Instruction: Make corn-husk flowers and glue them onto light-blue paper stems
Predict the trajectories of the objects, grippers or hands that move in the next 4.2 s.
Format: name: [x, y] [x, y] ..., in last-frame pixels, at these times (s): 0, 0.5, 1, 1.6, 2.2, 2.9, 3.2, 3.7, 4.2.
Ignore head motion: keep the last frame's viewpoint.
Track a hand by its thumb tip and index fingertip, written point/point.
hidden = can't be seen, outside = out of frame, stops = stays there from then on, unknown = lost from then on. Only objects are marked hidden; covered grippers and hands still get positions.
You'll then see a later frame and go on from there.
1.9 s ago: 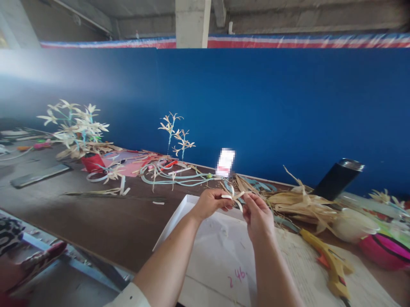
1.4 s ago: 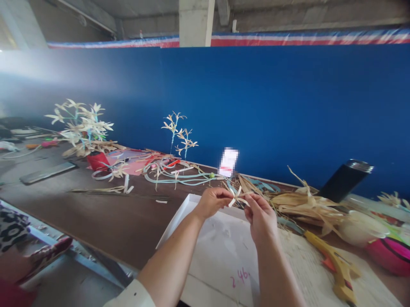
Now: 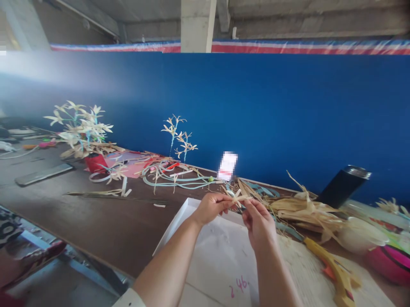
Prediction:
right hand: [246, 200]/[246, 201] [247, 199]/[248, 202] [248, 199]/[249, 201] [258, 198]/[259, 202] [250, 198]/[250, 201] stops

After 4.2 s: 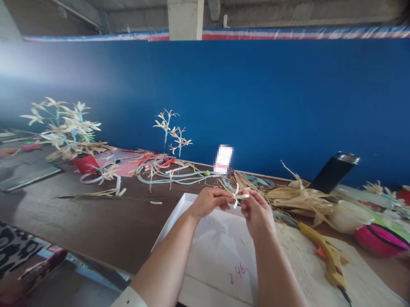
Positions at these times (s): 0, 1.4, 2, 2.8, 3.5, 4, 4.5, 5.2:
left hand: [234, 199]/[234, 199] [230, 196]/[230, 198] [230, 198]/[230, 200] [231, 198]/[231, 197] [231, 198]/[232, 197] [229, 196]/[229, 196] [227, 192]/[227, 196] [228, 192]/[228, 196]

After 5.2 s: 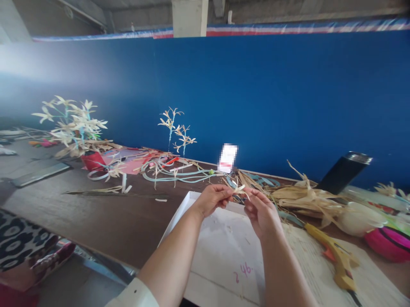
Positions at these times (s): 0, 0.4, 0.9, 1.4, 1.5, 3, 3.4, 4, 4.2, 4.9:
small corn-husk flower: [238, 190] [238, 190] [238, 190] [232, 185] [232, 184] [226, 183] [227, 181] [238, 190] [241, 193] [239, 191]
yellow hot glue gun: [334, 252] [334, 252] [334, 252] [334, 252] [334, 252] hidden hidden [311, 228] [299, 224] [300, 222]
light-blue paper strip: [291, 218] [291, 218] [291, 218] [291, 218] [291, 218] [291, 218] [279, 214] [260, 208] [252, 207] [248, 205]
left hand: [234, 191]/[234, 195] [234, 191]/[234, 195] [234, 191]/[233, 195] [230, 186]/[230, 189] [229, 185]/[230, 188] [225, 185]/[227, 187] [223, 184]/[226, 186] [236, 192]/[238, 194] [238, 196]/[241, 198] [237, 193]/[238, 195]
right hand: [248, 192]/[246, 189] [247, 193]/[246, 189] [247, 192]/[245, 189] [256, 190]/[255, 186] [260, 191]/[261, 187] unknown

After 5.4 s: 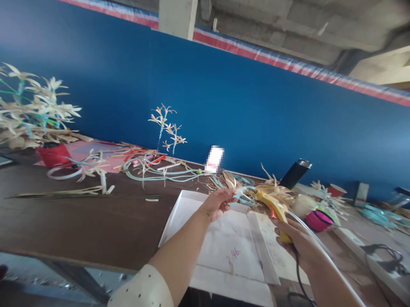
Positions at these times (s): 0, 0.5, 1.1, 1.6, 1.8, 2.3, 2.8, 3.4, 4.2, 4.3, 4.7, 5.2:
small corn-husk flower: [233, 188] [227, 184] [218, 179] [232, 187] [228, 184] [220, 179] [214, 175] [217, 176] [226, 182] [222, 179] [215, 177] [211, 176]
yellow hot glue gun: [274, 207] [283, 206] [291, 205] [267, 191] [262, 192] [265, 190] [269, 188] [245, 192] [259, 193] [259, 194] [265, 193] [304, 205]
light-blue paper strip: [239, 194] [245, 200] [264, 206] [240, 185] [240, 192] [216, 178] [216, 186] [224, 191] [239, 198] stops
left hand: [234, 192]/[236, 191] [226, 186]/[225, 189] [219, 179]/[217, 182] [235, 191]/[237, 190] [238, 193]/[236, 197] [215, 184]/[213, 186] [214, 178]/[214, 179] [217, 178]/[217, 180] [223, 183]/[222, 186] [219, 180]/[218, 183] [214, 177]/[214, 179] [213, 178]/[212, 181]
right hand: [271, 218]/[273, 219] [278, 218]/[282, 218] [287, 216]/[292, 216] [267, 198]/[266, 200] [263, 197]/[263, 200] unknown

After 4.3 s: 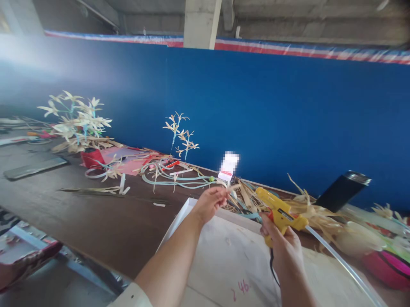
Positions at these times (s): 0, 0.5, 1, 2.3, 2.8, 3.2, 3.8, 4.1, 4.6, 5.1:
small corn-husk flower: [229, 189] [223, 186] [220, 185] [195, 173] [224, 181] [237, 199] [241, 204] [242, 206] [187, 164] [184, 164]
yellow hot glue gun: [281, 213] [288, 214] [350, 239] [246, 184] [254, 192] [259, 191] [263, 192] [267, 192] [275, 193] [279, 194]
left hand: [224, 191]/[225, 194] [222, 187]/[223, 188] [221, 188]/[220, 190] [196, 177]/[196, 179] [220, 184]/[222, 187] [233, 200]/[232, 202] [237, 206]/[237, 205] [238, 207]/[238, 206] [188, 171]/[189, 169] [188, 173]/[189, 172]
right hand: [263, 217]/[264, 219] [269, 216]/[271, 220] [315, 236]/[323, 241] [235, 188]/[238, 189] [242, 194]/[243, 195] [247, 194]/[248, 194] [249, 194]/[251, 194] [252, 193]/[254, 194] [256, 194]/[260, 194] [259, 192]/[265, 196]

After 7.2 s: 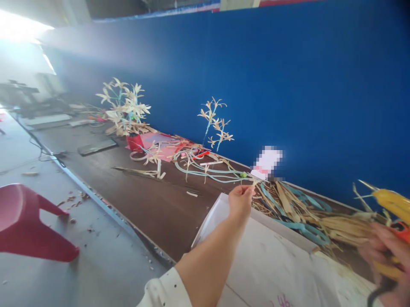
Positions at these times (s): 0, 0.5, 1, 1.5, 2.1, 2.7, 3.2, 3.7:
small corn-husk flower: [255, 181] [256, 181] [255, 183] [292, 231] [293, 240] [283, 221] [288, 228] [275, 210]
left hand: [251, 186]/[252, 188] [253, 187]/[254, 188] [255, 186]/[253, 188] [287, 233]/[283, 234] [288, 241]/[283, 242] [282, 222]/[277, 224] [289, 230]/[283, 231] [278, 211]/[272, 213]

